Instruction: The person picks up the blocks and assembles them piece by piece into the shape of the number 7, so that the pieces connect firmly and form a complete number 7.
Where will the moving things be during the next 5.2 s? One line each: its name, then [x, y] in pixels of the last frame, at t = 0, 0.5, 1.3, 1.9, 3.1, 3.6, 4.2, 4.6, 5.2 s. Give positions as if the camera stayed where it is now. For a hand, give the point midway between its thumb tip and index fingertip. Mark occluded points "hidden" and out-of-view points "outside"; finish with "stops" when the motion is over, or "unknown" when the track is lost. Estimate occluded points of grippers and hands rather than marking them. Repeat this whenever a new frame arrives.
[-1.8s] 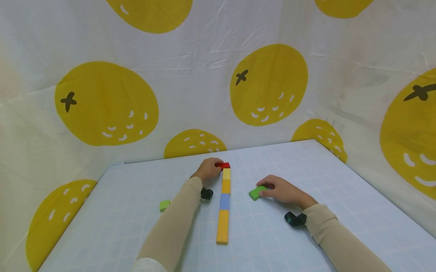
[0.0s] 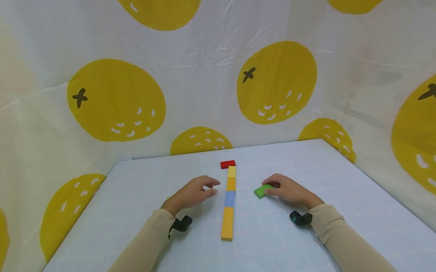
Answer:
green rectangular block: [263, 191] [264, 191] [265, 190] [264, 187] [247, 169] [243, 164] [240, 158] [235, 158] [226, 154]
left hand: [219, 190] [221, 207] [229, 214] stops
right hand: [264, 189] [265, 190] [264, 191] [263, 186] [247, 165] [241, 161] [239, 158] [236, 158] [228, 154]

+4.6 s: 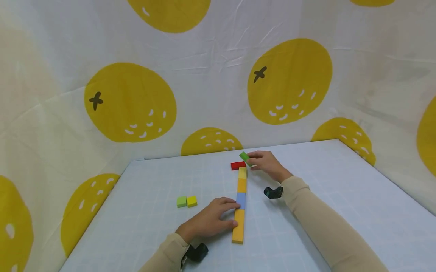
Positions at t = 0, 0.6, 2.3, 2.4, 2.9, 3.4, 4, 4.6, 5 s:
green rectangular block: [245, 159] [237, 155] [223, 160] [222, 160] [221, 164] [221, 166] stops
right hand: [246, 159] [238, 155] [224, 160] [224, 161] [222, 163] [223, 165] [225, 164] stops

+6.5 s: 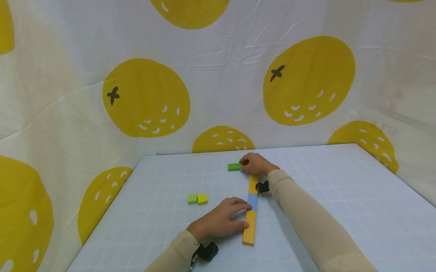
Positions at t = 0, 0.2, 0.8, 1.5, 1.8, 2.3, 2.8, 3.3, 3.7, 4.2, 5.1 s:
right hand: [240, 167] [240, 167] [246, 161] [258, 159] [260, 160] [268, 166] [273, 174] [276, 182] [275, 185] [265, 192] [260, 199]

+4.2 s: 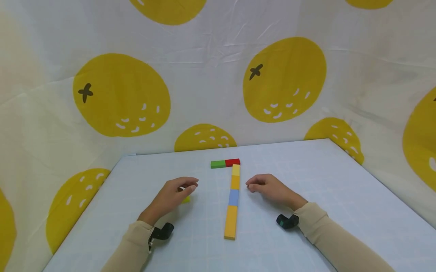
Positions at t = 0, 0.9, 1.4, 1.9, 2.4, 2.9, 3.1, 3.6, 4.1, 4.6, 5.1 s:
small light green cube: [174, 198] [174, 198] [174, 198] [174, 198] [175, 197] [175, 198] [174, 197] [174, 192] [177, 189] [182, 186] [185, 178]
left hand: [195, 187] [176, 186] [171, 192] [172, 196] [174, 198] [173, 198] [173, 197] [173, 192] [174, 190] [179, 186] [183, 178]
right hand: [246, 188] [242, 194] [240, 196] [237, 200] [236, 202] [233, 203] stops

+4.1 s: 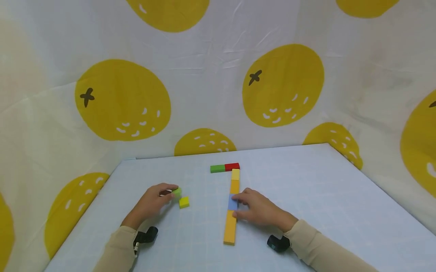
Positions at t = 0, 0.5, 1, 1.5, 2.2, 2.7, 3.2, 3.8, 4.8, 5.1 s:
small light green cube: [176, 193] [181, 189] [185, 181] [191, 179] [196, 174] [200, 172] [204, 169] stops
left hand: [173, 193] [178, 190] [183, 181] [189, 179] [195, 174] [199, 171] [203, 169] stops

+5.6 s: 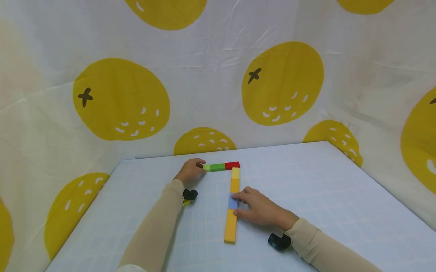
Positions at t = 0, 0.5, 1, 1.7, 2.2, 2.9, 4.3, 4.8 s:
small bright yellow cube: [186, 202] [186, 202] [186, 202] [184, 200] [185, 200] [184, 194] [182, 187] [183, 185]
left hand: [204, 168] [198, 173] [189, 191] [182, 202] [182, 203] [183, 197] [180, 188] [181, 186]

